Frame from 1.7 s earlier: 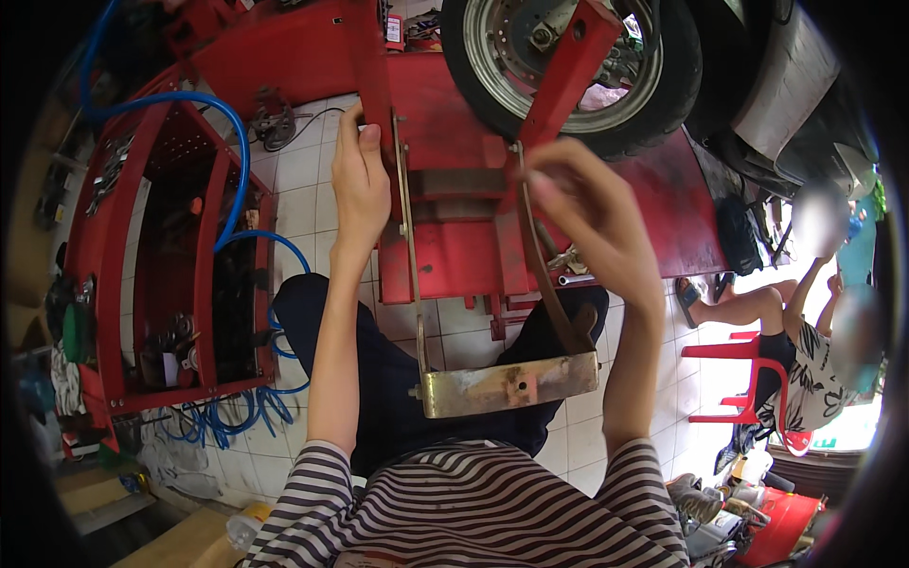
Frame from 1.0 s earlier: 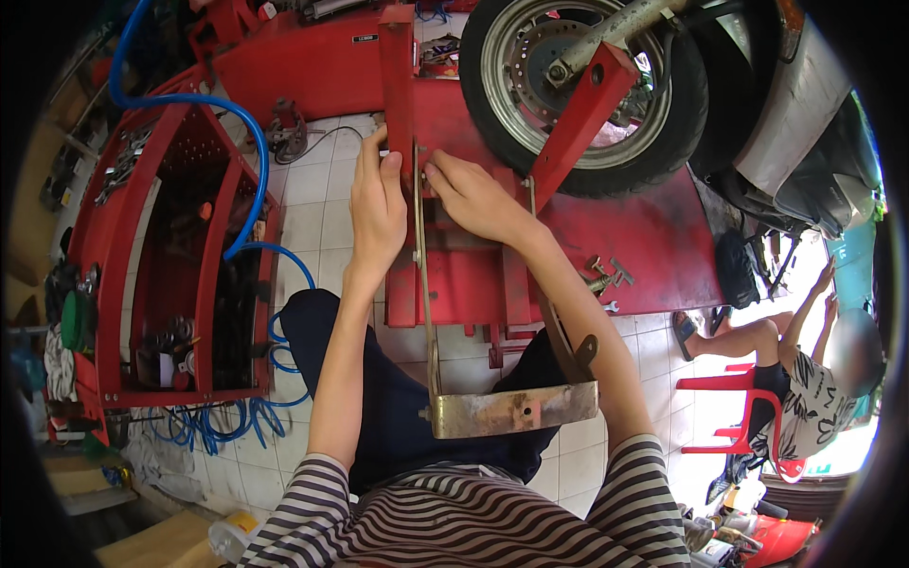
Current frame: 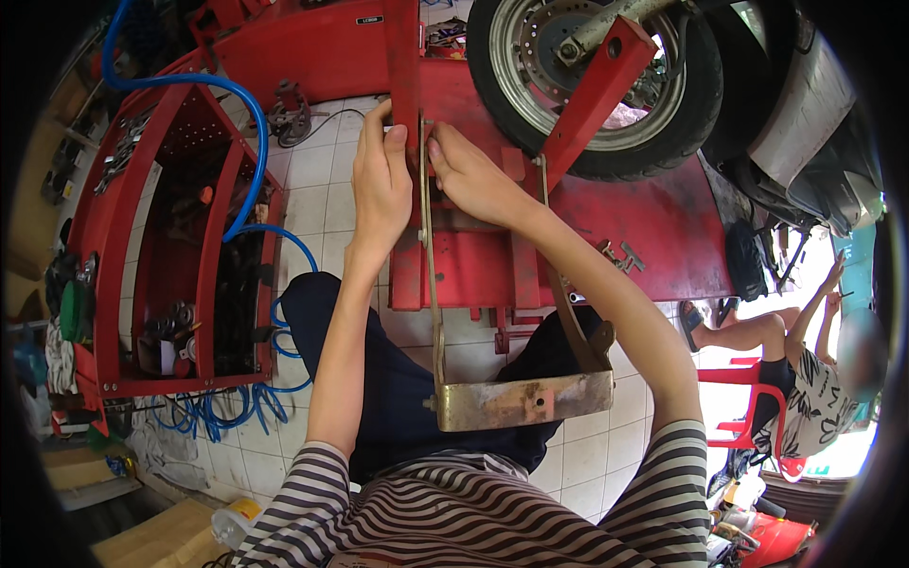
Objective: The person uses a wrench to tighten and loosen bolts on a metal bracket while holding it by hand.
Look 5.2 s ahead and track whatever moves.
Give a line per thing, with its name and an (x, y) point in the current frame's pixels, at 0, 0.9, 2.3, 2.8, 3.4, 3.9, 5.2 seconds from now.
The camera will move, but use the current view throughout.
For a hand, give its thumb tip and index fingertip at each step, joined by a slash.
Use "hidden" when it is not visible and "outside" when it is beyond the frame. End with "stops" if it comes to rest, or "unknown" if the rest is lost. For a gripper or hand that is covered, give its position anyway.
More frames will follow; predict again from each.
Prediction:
left hand: (395, 123)/(399, 109) (394, 126)/(397, 111) (394, 126)/(398, 109) (393, 125)/(397, 109) (394, 125)/(398, 109) (394, 124)/(401, 111) (384, 125)/(363, 109)
right hand: (428, 143)/(430, 144) (437, 155)/(433, 141) (427, 141)/(429, 152) (435, 137)/(437, 150) (437, 131)/(440, 141) (430, 144)/(436, 147) (639, 250)/(641, 245)

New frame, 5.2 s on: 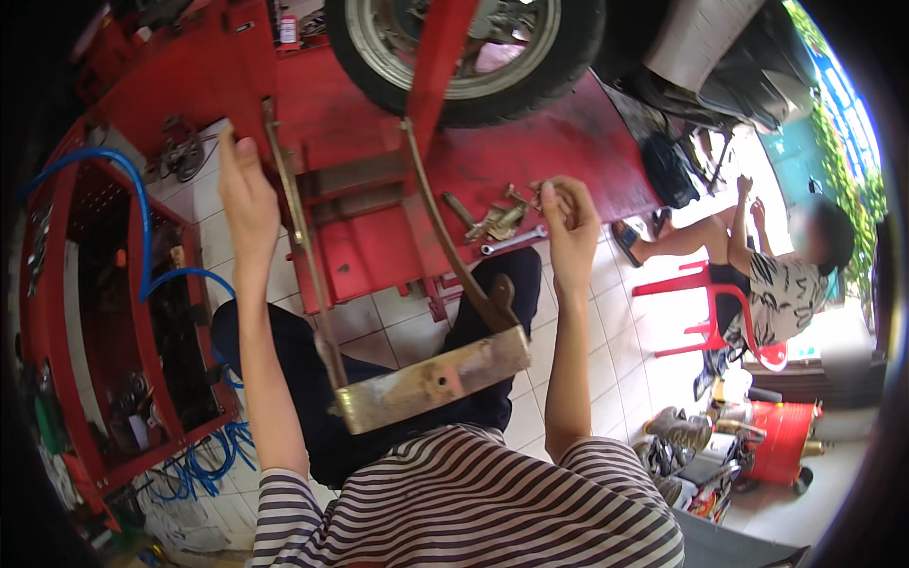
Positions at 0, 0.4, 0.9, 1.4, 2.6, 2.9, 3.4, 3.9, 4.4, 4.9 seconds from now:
left hand: (245, 138)/(230, 126) (238, 139)/(220, 121) (242, 149)/(254, 126) (254, 127)/(256, 125) (238, 139)/(250, 143) (258, 298)/(264, 275) (295, 325)/(316, 284) (286, 249)/(297, 233) (289, 239)/(294, 234) (286, 236)/(290, 240)
right hand: (543, 189)/(545, 183) (539, 230)/(547, 222) (568, 233)/(577, 226) (588, 249)/(589, 239) (552, 212)/(532, 202) (577, 248)/(579, 238) (562, 258)/(567, 245) (556, 249)/(566, 234) (562, 249)/(567, 238) (535, 239)/(541, 225)

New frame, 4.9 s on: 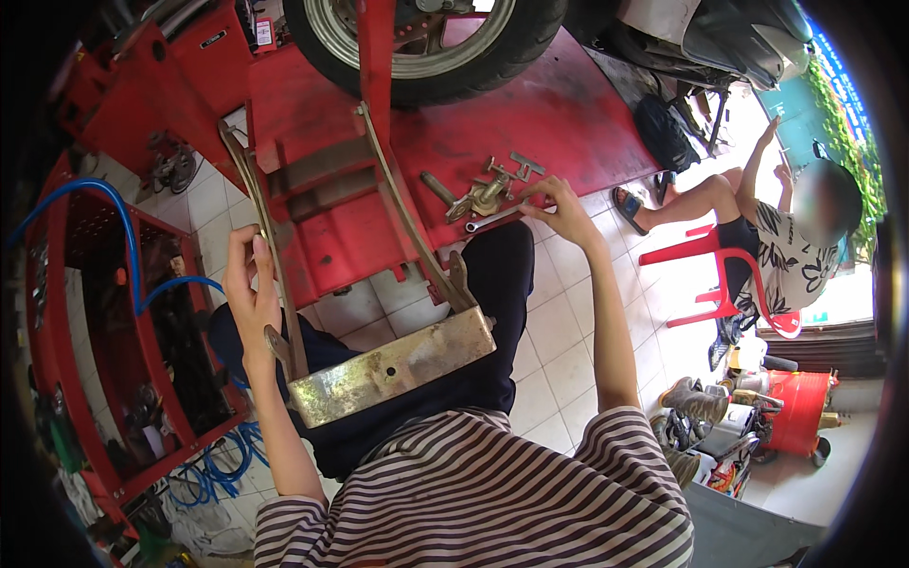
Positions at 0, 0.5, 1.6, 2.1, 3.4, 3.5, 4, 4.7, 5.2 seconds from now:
silver combination wrench: (497, 216) (501, 216) (225, 285) (181, 222) (195, 229) (190, 243) (208, 316) (206, 201) (185, 236)
left hand: (258, 237)/(264, 240) (237, 264)/(247, 263) (269, 281)/(274, 266) (235, 239)/(266, 233) (276, 240)/(276, 227) (278, 242)/(278, 231) (283, 254)/(274, 245) (279, 238)/(280, 228) (280, 240)/(277, 229)
right hand: (522, 210)/(527, 194) (523, 202)/(526, 189) (387, 166)/(393, 147) (172, 202)/(164, 180) (203, 222)/(211, 192) (216, 237)/(212, 209) (254, 294)/(235, 296) (205, 164)/(198, 140) (199, 222)/(174, 199)

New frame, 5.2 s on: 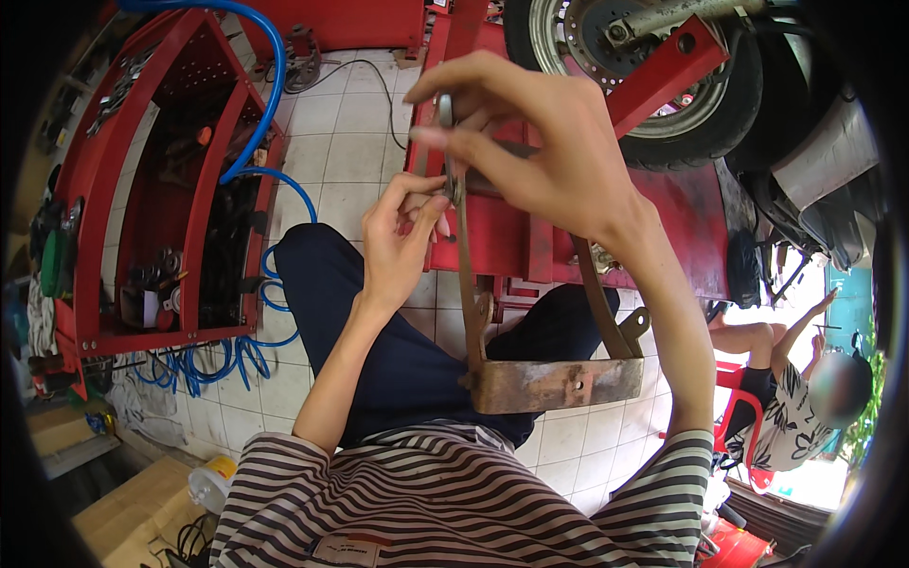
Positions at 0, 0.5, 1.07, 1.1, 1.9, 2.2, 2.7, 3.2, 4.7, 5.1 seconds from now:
silver combination wrench: (449, 146) (467, 226) (465, 122) (458, 119) (451, 151) (414, 155) (443, 157) (470, 150) (472, 180) (471, 150)
right hand: (442, 140)/(431, 98) (489, 231)/(465, 204) (460, 91)/(464, 56) (456, 95)/(459, 59) (473, 149)/(419, 108) (442, 175)/(413, 124) (461, 163)/(416, 118) (477, 151)/(459, 113) (493, 183)/(425, 142) (480, 167)/(467, 54)

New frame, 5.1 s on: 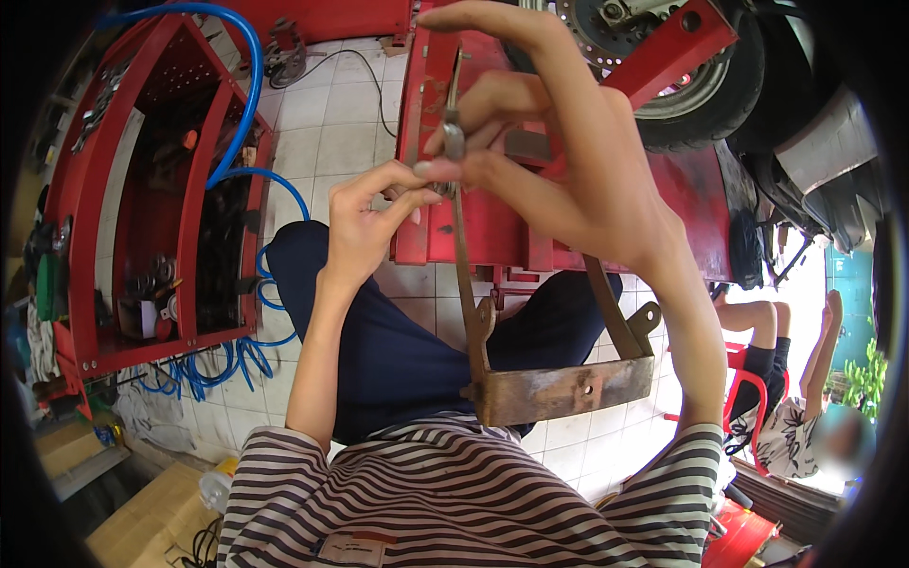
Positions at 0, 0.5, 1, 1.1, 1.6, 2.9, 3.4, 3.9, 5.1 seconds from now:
silver combination wrench: (453, 146) (440, 153) (448, 141) (451, 132) (458, 109) (376, 164) (429, 124) (444, 135) (455, 110)
left hand: (427, 195)/(428, 183) (420, 193)/(420, 180) (422, 191)/(420, 179) (426, 191)/(424, 179) (430, 191)/(429, 176) (415, 193)/(409, 184) (424, 193)/(421, 177) (427, 195)/(423, 182) (435, 191)/(431, 181)
right hand: (465, 164)/(441, 37) (454, 167)/(454, 116) (444, 153)/(459, 95) (446, 121)/(475, 63) (459, 63)/(494, 32) (387, 182)/(377, 129) (416, 97)/(427, 51) (437, 125)/(450, 78) (464, 85)/(491, 43)

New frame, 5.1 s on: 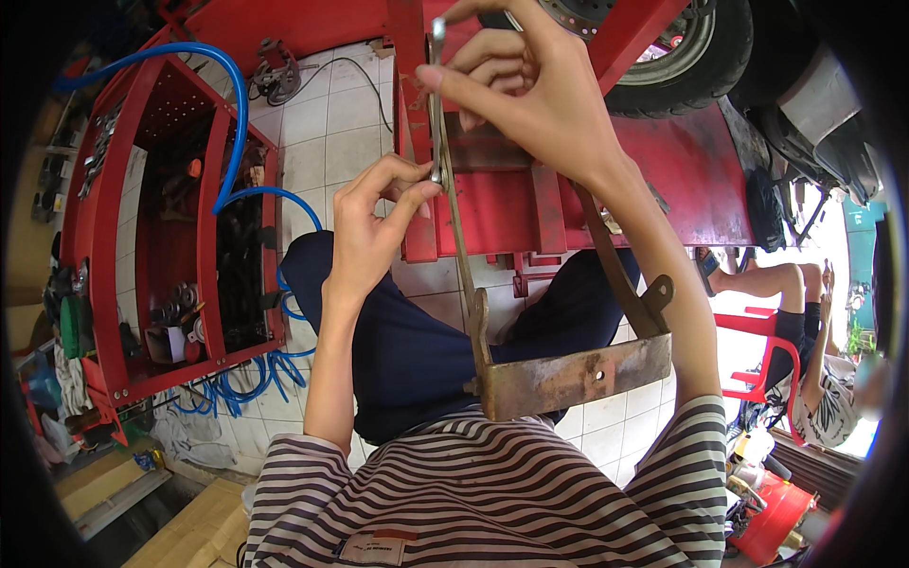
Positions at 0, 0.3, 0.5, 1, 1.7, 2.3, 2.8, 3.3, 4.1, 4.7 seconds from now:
silver combination wrench: (435, 104) (440, 101) (429, 113) (405, 164) (438, 243) (442, 243) (447, 249) (443, 255) (445, 240) (437, 234)
left hand: (434, 186)/(429, 177) (434, 187)/(429, 175) (433, 190)/(426, 176) (421, 193)/(421, 173) (426, 189)/(430, 174) (445, 242)/(451, 254) (458, 254)/(441, 268) (444, 278)/(445, 277) (449, 267)/(446, 258) (435, 255)/(440, 254)
right hand: (438, 77)/(460, 31) (436, 66)/(459, 16) (423, 86)/(434, 26) (422, 172)/(408, 136) (471, 267)/(453, 247) (490, 254)/(462, 248) (685, 312)/(690, 273) (712, 358)/(663, 343) (687, 401)/(657, 358) (605, 451)/(622, 338)

